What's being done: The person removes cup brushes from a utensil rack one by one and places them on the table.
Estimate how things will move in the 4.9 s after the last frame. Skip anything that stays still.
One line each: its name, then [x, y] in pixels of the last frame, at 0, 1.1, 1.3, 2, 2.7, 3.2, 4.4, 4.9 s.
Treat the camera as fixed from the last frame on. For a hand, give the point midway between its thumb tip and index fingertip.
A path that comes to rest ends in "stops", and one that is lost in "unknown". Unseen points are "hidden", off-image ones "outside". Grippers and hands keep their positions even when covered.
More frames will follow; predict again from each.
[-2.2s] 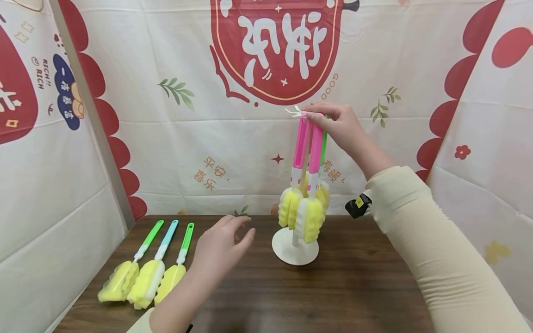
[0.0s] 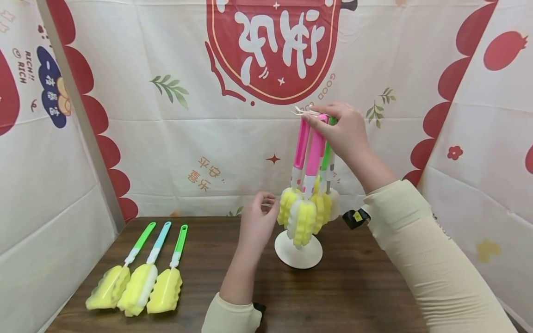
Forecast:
left hand: [286, 200] [297, 207] [298, 207] [302, 206] [300, 205] [296, 206] [297, 208] [291, 206]
right hand: [317, 111] [318, 110] [319, 110] [318, 110] [319, 109] [325, 107] [331, 107] [332, 107]

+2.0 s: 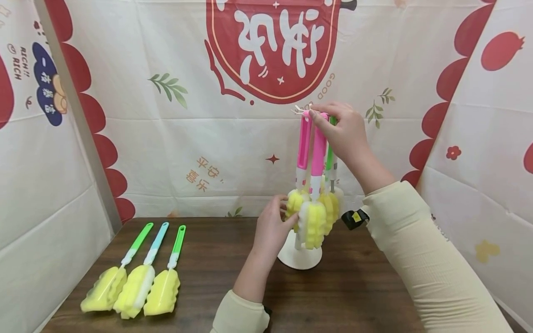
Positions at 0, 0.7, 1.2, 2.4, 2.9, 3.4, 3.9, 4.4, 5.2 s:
pink-handled sponge brush with grooved handle: [301, 176] [299, 174] [297, 174] [300, 176] [290, 173] [280, 171] [274, 169] [271, 171] [264, 172]
left hand: [302, 206] [300, 205] [295, 206] [297, 207] [291, 206] [284, 204] [278, 204] [274, 205] [269, 209]
right hand: [319, 109] [319, 107] [325, 106] [331, 106] stops

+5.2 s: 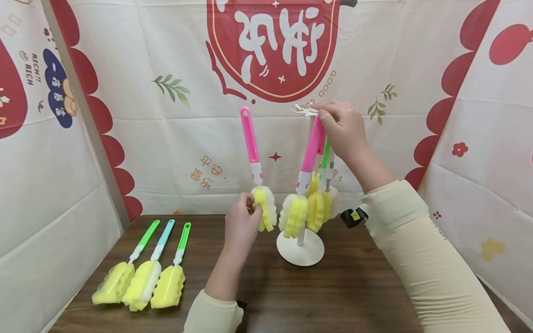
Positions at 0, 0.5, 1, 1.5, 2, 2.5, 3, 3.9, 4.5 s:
pink-handled sponge brush with grooved handle: [257, 171] [257, 175] [252, 178] [246, 182] [237, 190] [223, 200] [217, 209] [205, 223] [203, 234]
left hand: [265, 205] [260, 209] [255, 212] [248, 216] [237, 225] [225, 234] [216, 242] [205, 253] [202, 263]

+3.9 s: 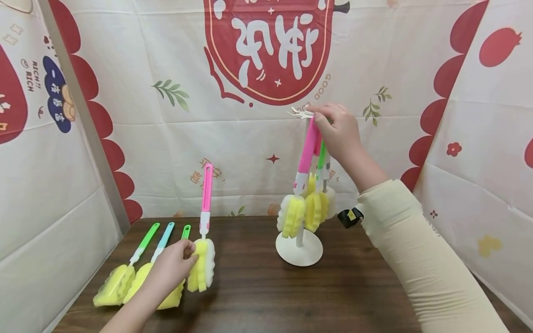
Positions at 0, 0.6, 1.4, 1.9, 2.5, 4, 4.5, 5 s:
pink-handled sponge brush with grooved handle: [204, 226] [202, 237] [204, 244] [204, 248] [203, 257] [204, 261] stops
left hand: [204, 255] [201, 265] [202, 271] [203, 270] [203, 271] [203, 271] [202, 265] [213, 255]

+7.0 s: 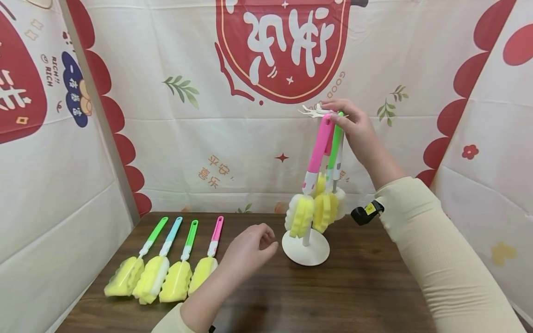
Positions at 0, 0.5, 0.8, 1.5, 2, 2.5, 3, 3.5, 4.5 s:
pink-handled sponge brush with smooth handle: [310, 179] [310, 179] [310, 179] [310, 179] [310, 179] [310, 179] [310, 179] [292, 175] [294, 179]
left hand: [284, 243] [287, 238] [287, 235] [284, 221] [282, 215] [288, 211] [287, 208] [291, 204] [294, 204]
right hand: [335, 109] [335, 111] [335, 112] [327, 114] [322, 116] [324, 114] [332, 110] stops

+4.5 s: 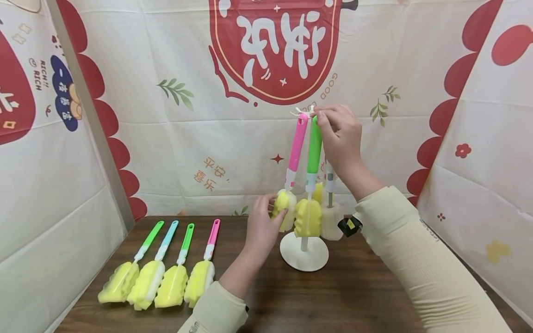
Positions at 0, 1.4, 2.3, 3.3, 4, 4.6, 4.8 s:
pink-handled sponge brush with smooth handle: [290, 178] [294, 173] [283, 172] [271, 181] [257, 187] [250, 196] [246, 200]
left hand: [290, 204] [287, 207] [280, 206] [271, 216] [262, 225] [257, 234] [253, 236]

